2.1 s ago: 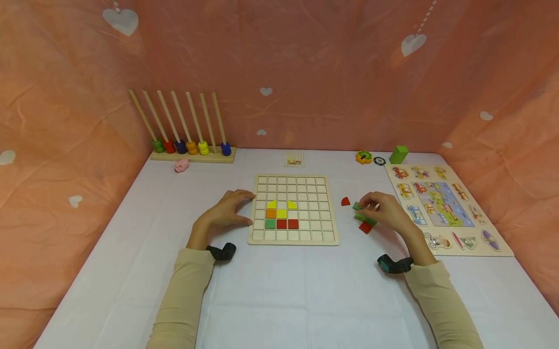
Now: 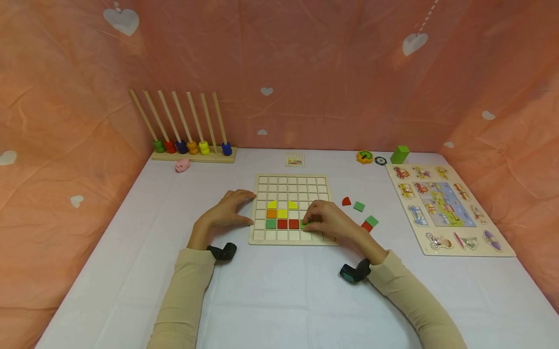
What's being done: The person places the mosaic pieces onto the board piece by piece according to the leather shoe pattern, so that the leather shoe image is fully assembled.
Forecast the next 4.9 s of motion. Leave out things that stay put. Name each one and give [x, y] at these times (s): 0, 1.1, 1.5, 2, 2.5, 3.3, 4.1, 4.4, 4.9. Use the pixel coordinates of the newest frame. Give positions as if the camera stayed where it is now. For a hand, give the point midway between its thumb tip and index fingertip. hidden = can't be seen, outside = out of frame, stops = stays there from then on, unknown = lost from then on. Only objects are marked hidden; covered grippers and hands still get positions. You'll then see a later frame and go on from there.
green square tile: [359, 207] [359, 206] [359, 207] [334, 211] [317, 224] stops
right hand: [300, 228] [353, 204] [353, 206] [329, 212] [315, 226] [314, 227] [357, 211] [364, 218] [368, 220]

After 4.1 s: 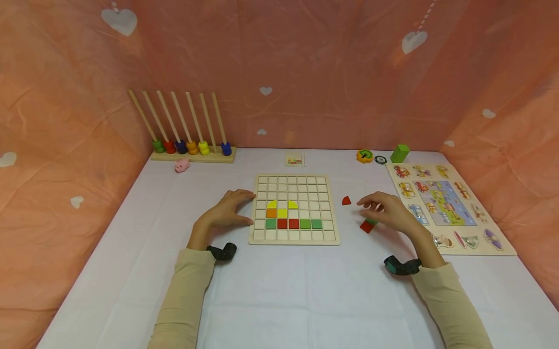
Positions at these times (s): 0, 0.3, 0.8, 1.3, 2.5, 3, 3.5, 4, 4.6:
green square tile: [371, 221] [371, 219] [371, 219] [359, 205] [292, 214] stops
right hand: [357, 210] [364, 217] [368, 220] [355, 207] [291, 217] [290, 216] [310, 207] [349, 209] [364, 227]

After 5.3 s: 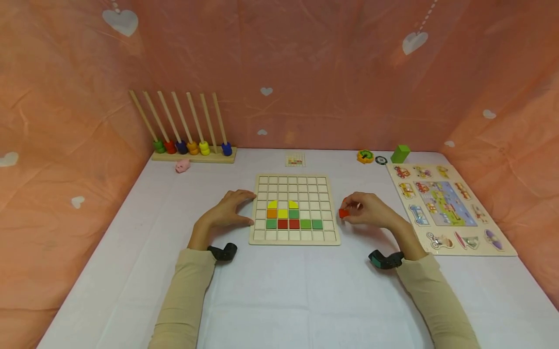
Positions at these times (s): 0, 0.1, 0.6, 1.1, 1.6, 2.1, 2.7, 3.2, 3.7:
red square tile: [344, 213] [335, 211] [309, 213] stops
red quarter-circle tile: [347, 201] [347, 201] [347, 201] [347, 201] [346, 202] [346, 202] [347, 200] [329, 203] hidden
right hand: [340, 215] [332, 213] [306, 216] [301, 216] [318, 200] [343, 199] [341, 201] [323, 205] unknown

